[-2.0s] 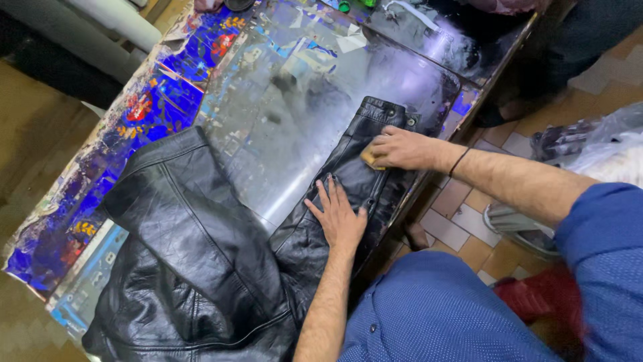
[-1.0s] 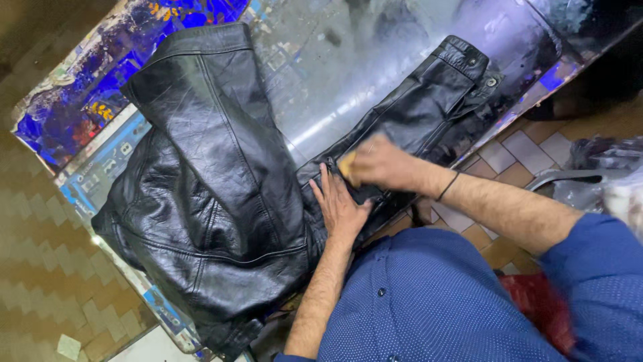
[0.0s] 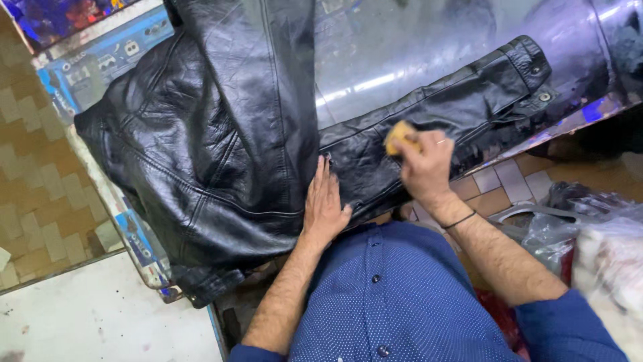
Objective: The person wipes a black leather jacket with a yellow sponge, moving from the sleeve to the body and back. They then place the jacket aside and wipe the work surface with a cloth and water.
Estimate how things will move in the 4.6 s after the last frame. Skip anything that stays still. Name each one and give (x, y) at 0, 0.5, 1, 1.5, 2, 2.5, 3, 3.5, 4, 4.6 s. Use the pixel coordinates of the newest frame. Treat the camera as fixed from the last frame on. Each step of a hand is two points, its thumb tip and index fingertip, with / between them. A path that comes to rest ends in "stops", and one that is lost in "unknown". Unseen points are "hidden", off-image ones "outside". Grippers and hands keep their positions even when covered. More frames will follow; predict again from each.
yellow sponge: (400, 138) (367, 121) (395, 172) (362, 165) (318, 171) (327, 196) (324, 173) (377, 180) (399, 121) (603, 33)
left hand: (350, 207)/(333, 173) (354, 206)/(336, 172) (342, 202)/(337, 170) (335, 201)/(329, 172) (311, 204)/(289, 169) (308, 198)/(291, 162) (274, 216)/(264, 180) (330, 224)/(315, 187) (333, 222)/(322, 196) (289, 263)/(283, 254)
right hand: (394, 163)/(383, 160) (372, 143)/(358, 139) (400, 186)/(389, 180) (379, 165)/(370, 165) (331, 168)/(326, 170) (356, 193)/(340, 190) (341, 185)/(325, 181) (388, 192)/(379, 189) (417, 130)/(407, 124) (613, 61)/(634, 33)

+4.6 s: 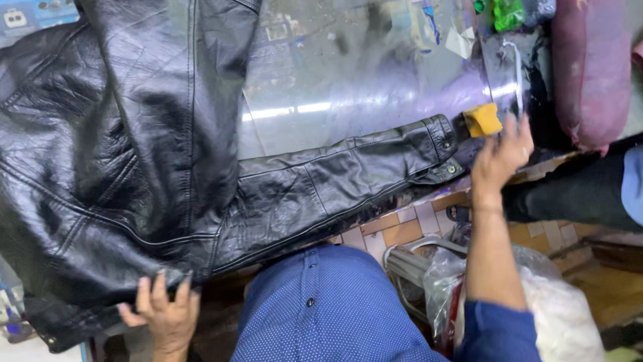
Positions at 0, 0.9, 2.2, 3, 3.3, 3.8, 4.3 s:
black leather jacket: (151, 171) (150, 172) (50, 233) (135, 122) (143, 128) stops
right hand: (490, 140)/(504, 123) (437, 129)/(452, 113) (341, 165)/(331, 159) (424, 164)/(431, 162) (372, 175)/(390, 146) (362, 177)/(366, 143) (420, 152)/(433, 128)

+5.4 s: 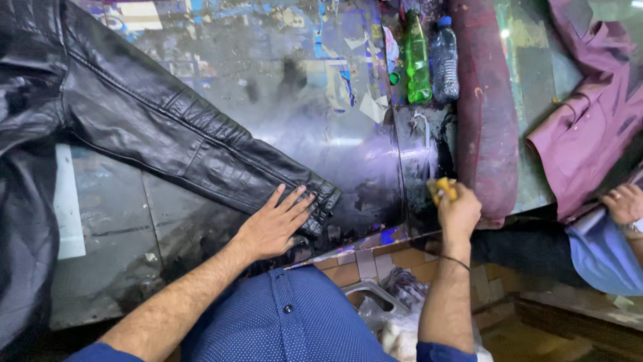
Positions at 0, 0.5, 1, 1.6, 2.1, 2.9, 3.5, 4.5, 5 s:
yellow sponge: (442, 189) (429, 183) (421, 205) (304, 209) (288, 194) (290, 183) (230, 177) (257, 215) (293, 197)
left hand: (293, 242)/(307, 210) (294, 240)/(309, 210) (232, 193)/(259, 177) (247, 203)/(271, 183) (254, 205)/(278, 185) (218, 193)/(247, 155) (203, 186)/(219, 142) (196, 194)/(218, 142) (194, 191)/(215, 143)
right hand: (435, 191)/(440, 186) (441, 197)/(436, 190) (419, 211)/(423, 202) (325, 222)/(324, 211) (321, 209)/(316, 197) (297, 199)/(292, 192) (268, 187)/(261, 178) (277, 230)/(269, 224) (282, 209)/(280, 205)

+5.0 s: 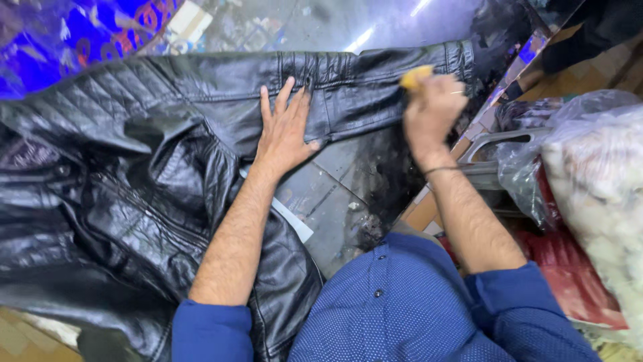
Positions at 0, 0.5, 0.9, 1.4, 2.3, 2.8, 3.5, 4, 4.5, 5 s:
yellow sponge: (415, 78) (329, 106) (408, 69) (356, 118) (415, 102) (519, 7) outside outside outside (506, 2)
left hand: (319, 146)/(306, 93) (313, 147)/(297, 95) (308, 147)/(294, 95) (302, 148)/(288, 93) (299, 148)/(288, 112) (283, 156)/(270, 122) (285, 156)/(266, 122) (288, 144)/(269, 117) (290, 138)/(271, 108) (266, 140)/(252, 109)
right hand: (400, 106)/(397, 103) (340, 120)/(331, 114) (401, 94)/(401, 89) (386, 109)/(379, 106) (427, 105)/(415, 99) (520, 23)/(523, 7) outside outside outside outside

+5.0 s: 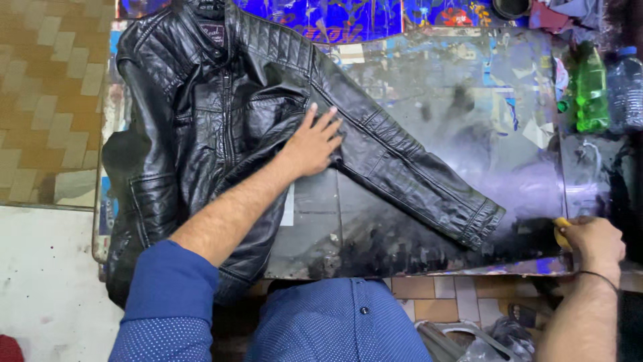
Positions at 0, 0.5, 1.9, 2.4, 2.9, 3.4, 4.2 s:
yellow sponge: (564, 232) (408, 155) (386, 157) (333, 140) (321, 148) (361, 122) (334, 91)
left hand: (327, 160)/(338, 136) (324, 140)/(343, 120) (316, 142)/(329, 110) (306, 155)/(315, 108) (304, 153)/(310, 106) (303, 151)/(299, 103) (302, 154)/(297, 98)
right hand: (557, 222)/(574, 217) (404, 175)/(403, 160) (382, 170)/(376, 161) (340, 157)/(329, 147) (337, 160)/(328, 148) (352, 138)/(347, 133) (328, 105)/(324, 98)

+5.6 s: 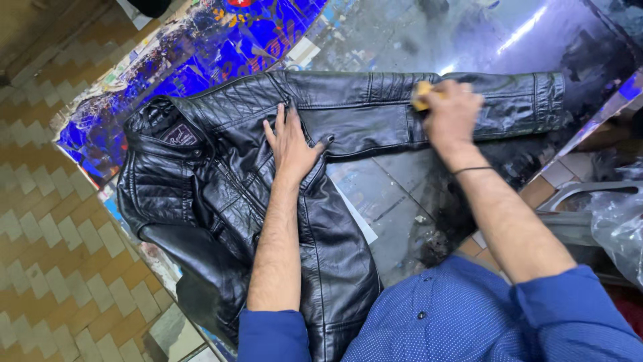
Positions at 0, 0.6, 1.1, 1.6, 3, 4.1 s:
black leather jacket: (256, 211) (256, 211) (256, 211) (256, 211) (281, 207) (289, 208)
yellow sponge: (421, 96) (396, 91) (418, 51) (582, 43) hidden (580, 48)
left hand: (329, 141)/(293, 104) (311, 122)/(282, 97) (303, 119)/(277, 101) (295, 173)/(278, 144) (248, 358)/outside (213, 285)/(188, 298)
right hand: (426, 114)/(415, 104) (419, 87)/(408, 80) (416, 79)/(402, 68) (580, 38)/(582, 28) (432, 169)/(411, 175) (329, 83)/(326, 40)

